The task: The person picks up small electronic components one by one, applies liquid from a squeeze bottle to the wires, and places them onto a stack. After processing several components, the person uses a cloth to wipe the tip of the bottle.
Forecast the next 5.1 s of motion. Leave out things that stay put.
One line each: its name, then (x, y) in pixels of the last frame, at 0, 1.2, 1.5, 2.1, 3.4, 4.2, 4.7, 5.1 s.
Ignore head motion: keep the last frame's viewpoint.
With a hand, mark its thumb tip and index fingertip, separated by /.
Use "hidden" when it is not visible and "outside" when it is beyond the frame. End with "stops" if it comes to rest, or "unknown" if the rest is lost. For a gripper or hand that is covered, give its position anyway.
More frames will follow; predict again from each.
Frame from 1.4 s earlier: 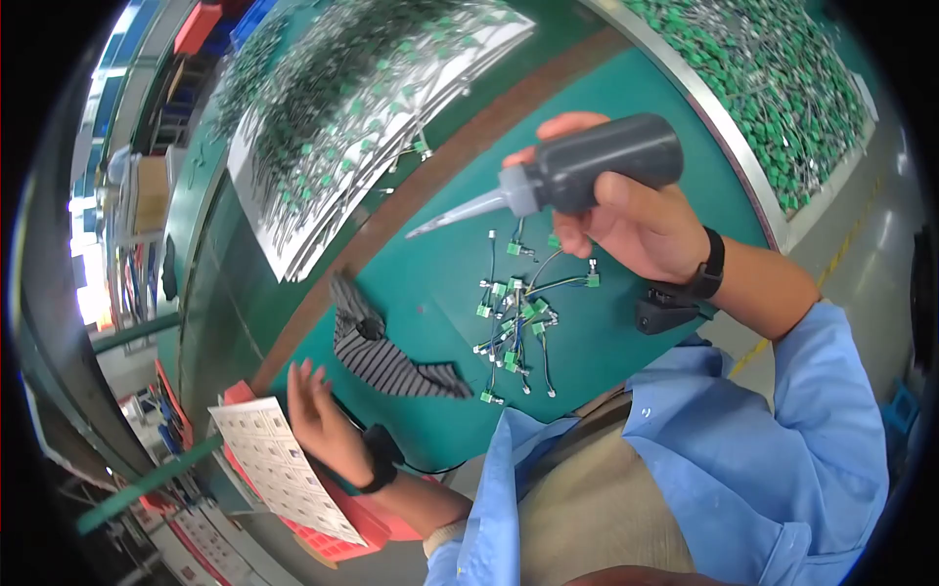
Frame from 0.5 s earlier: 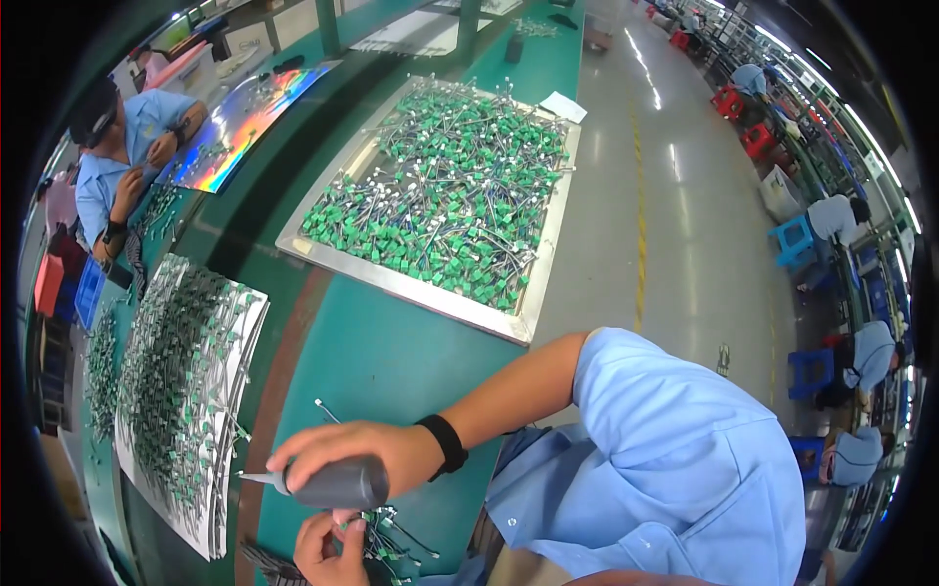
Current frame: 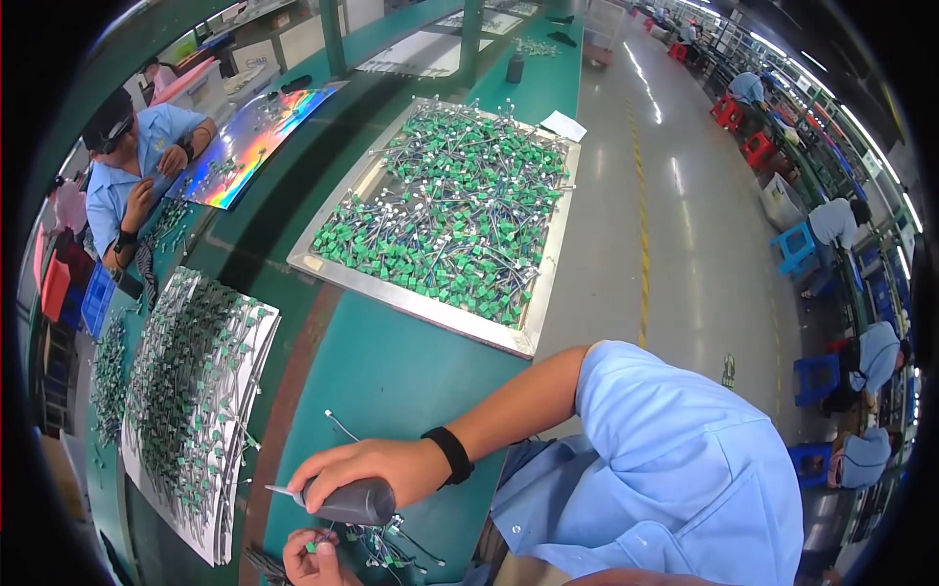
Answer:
dark squeeze bottle with nozzle: (349, 501) (354, 516) (360, 522) (357, 523) (391, 510) stops
small green component with wires: (312, 546) hidden hidden hidden (299, 529) stops
left hand: (331, 541)/(316, 533) (361, 540)/(344, 519) (371, 545)/(381, 555) (370, 547)/(379, 550) (336, 535)/(338, 536) stops
right hand: (361, 527)/(318, 510) (384, 547)/(335, 532) (386, 549)/(336, 536) (382, 553)/(330, 533) (414, 549)/(345, 502) stops

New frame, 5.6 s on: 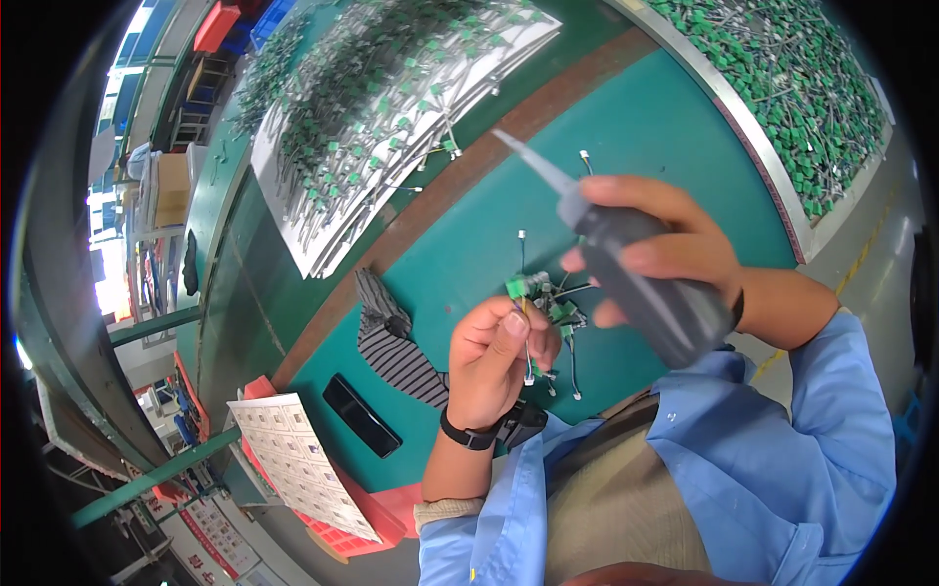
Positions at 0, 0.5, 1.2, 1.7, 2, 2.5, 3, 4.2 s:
dark squeeze bottle with nozzle: (643, 278) (642, 287) (658, 352) (658, 352) (660, 350) (662, 345) (654, 344) (654, 339)
small green component with wires: (518, 292) (530, 282) (495, 276) (492, 276) (491, 275) (422, 268) hidden hidden
left hand: (510, 319)/(540, 322) (530, 309)/(547, 308) (504, 304)/(509, 297) (503, 304)/(508, 298) (502, 305)/(506, 298) (427, 302)/(445, 294) (268, 211)/(267, 206) (242, 162)/(238, 158)
right hand: (610, 339)/(637, 254) (610, 320)/(623, 271) (625, 399)/(634, 323) (627, 401)/(631, 320) (626, 401)/(632, 320) (622, 387)/(640, 307) (614, 388)/(632, 309) (619, 392)/(637, 301)

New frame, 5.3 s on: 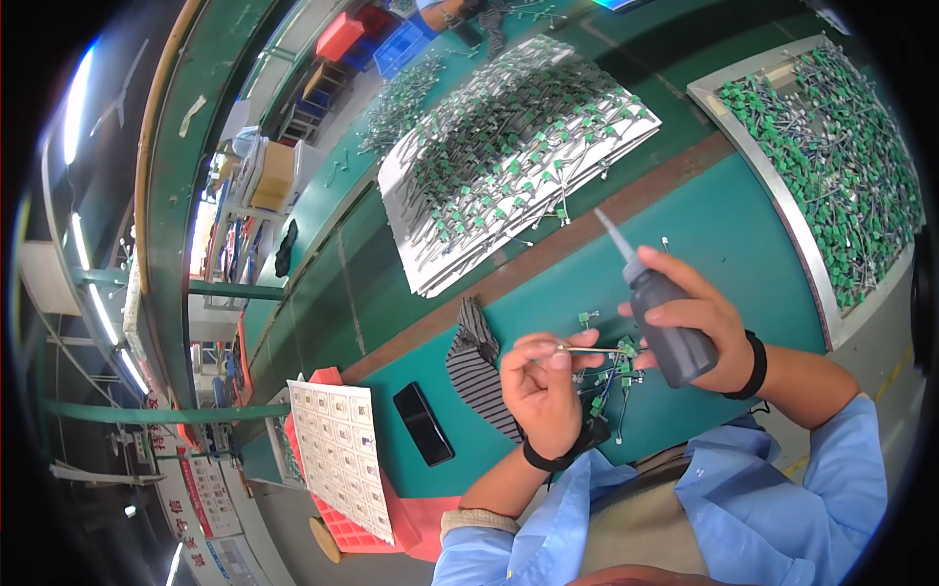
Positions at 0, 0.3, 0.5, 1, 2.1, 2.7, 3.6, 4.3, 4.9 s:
dark squeeze bottle with nozzle: (668, 322) (667, 323) (670, 306) (675, 311) (690, 324) (706, 387) (706, 386) (723, 381) (683, 355)
small green component with wires: (622, 350) (610, 321) (614, 360) (631, 342) (611, 341) (585, 332) (583, 334) (595, 334) (653, 353)
left hand: (563, 350)/(548, 341) (557, 361)/(543, 351) (566, 376)/(555, 364) (592, 364)/(600, 354) (615, 364)/(614, 364) (594, 352)/(588, 351) (595, 354)/(586, 353) (601, 358)/(598, 359) (638, 376)/(647, 370)
right hand: (647, 358)/(656, 316) (645, 361)/(650, 316) (645, 346)/(653, 295) (652, 349)/(663, 298) (661, 379)/(677, 313) (681, 440)/(691, 346) (680, 441)/(686, 347) (688, 421)/(710, 355) (666, 363)/(666, 341)

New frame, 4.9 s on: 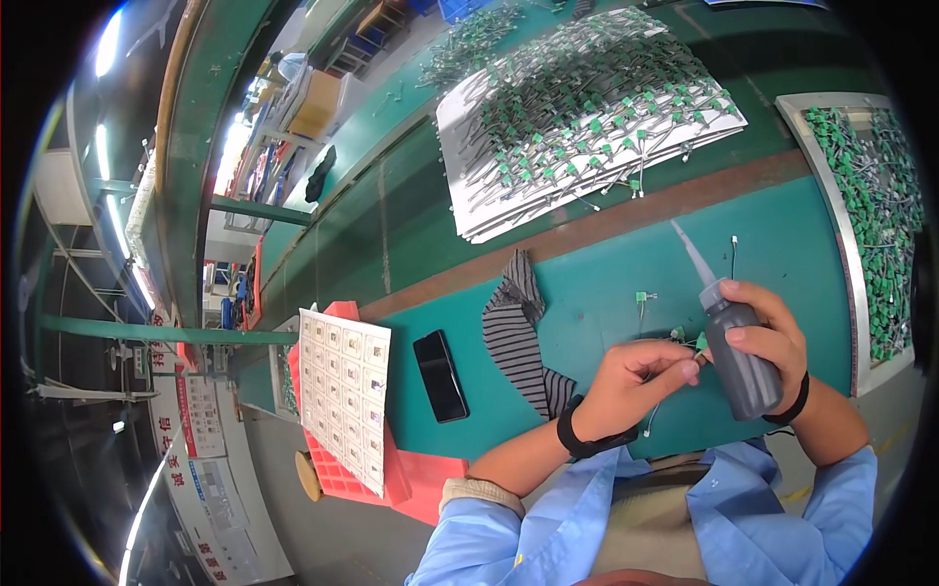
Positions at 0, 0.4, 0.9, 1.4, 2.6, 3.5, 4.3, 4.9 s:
dark squeeze bottle with nozzle: (739, 356) (775, 399) (762, 404) (764, 402) (764, 399) (780, 391) (784, 370) (785, 359)
small green component with wires: (703, 347) (647, 305) (651, 311) (650, 310) (645, 295) (469, 192) hidden hidden
left hand: (684, 367)/(692, 364) (644, 326)/(653, 325) (646, 331)/(654, 332) (645, 331)/(655, 327) (637, 315)/(655, 332) (465, 215)/(480, 214) (456, 98)/(455, 100) (472, 94)/(470, 85)
right hand: (717, 361)/(733, 337) (736, 445)/(781, 349) (715, 448)/(753, 356) (714, 451)/(754, 359) (716, 449)/(757, 355) (732, 438)/(783, 346) (735, 428)/(778, 320) (734, 409)/(789, 313)

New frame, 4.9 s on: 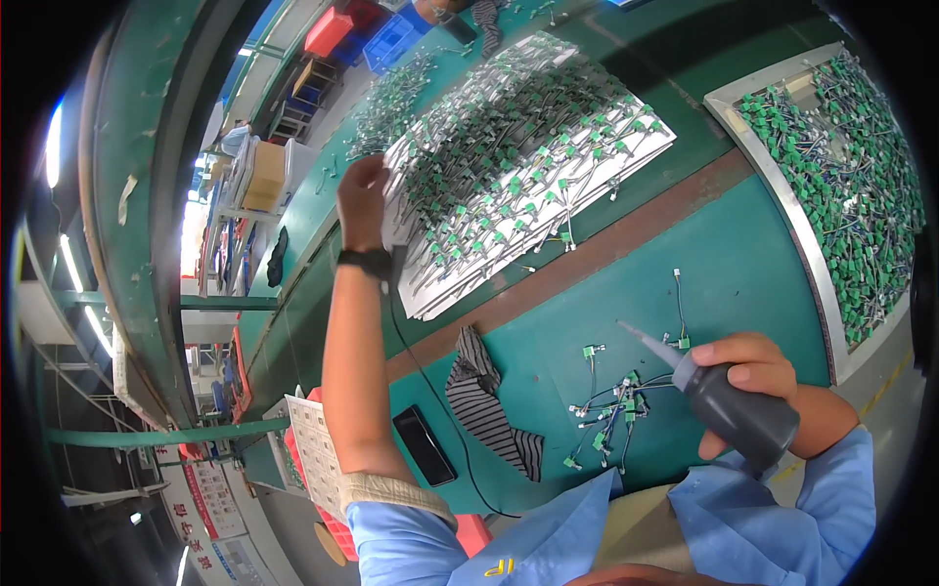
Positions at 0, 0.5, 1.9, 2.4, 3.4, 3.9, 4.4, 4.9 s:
dark squeeze bottle with nozzle: (734, 412) (725, 412) (682, 412) (676, 407) (708, 443) stops
small green component with wires: (590, 352) (587, 354) (647, 406) (653, 416) (596, 372) stops
left hand: (397, 172)/(393, 162) (584, 363)/(575, 340) (632, 420)/(642, 418) (640, 435)/(649, 437) (601, 397)/(603, 398) stops
right hand: (689, 460)/(731, 373) (681, 444)/(717, 382) (664, 428)/(662, 406) (656, 427)/(654, 399) (685, 491)/(693, 412) stops

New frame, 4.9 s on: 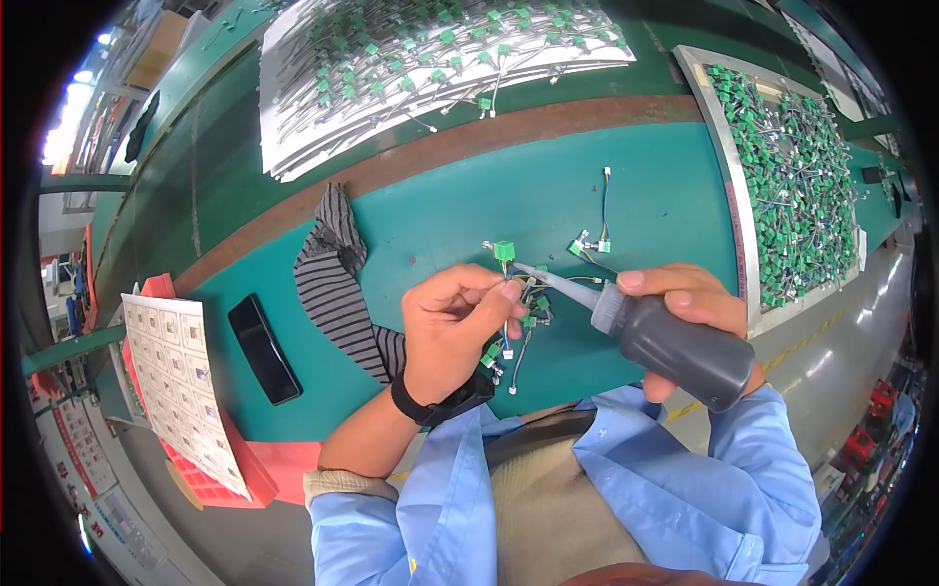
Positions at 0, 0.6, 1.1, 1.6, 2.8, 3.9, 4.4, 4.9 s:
dark squeeze bottle with nozzle: (678, 347) (680, 317) (634, 288) (704, 374) (677, 365) (680, 349) (680, 335) (687, 327)
small green component with wires: (505, 253) (542, 263) (576, 294) (526, 252) (525, 252) (247, 86) hidden hidden
left hand: (508, 291)/(509, 291) (519, 292)/(535, 301) (546, 317)/(560, 335) (519, 287)/(536, 297) (514, 284)/(534, 292) (239, 116)/(252, 111) (286, 25)/(287, 23) (276, 18)/(276, 11)
right hand: (631, 407)/(673, 295) (629, 365)/(696, 301) (589, 305)/(622, 258) (653, 411)/(717, 334) (627, 411)/(680, 319) (623, 401)/(686, 304) (622, 391)/(688, 279) (628, 393)/(694, 270)

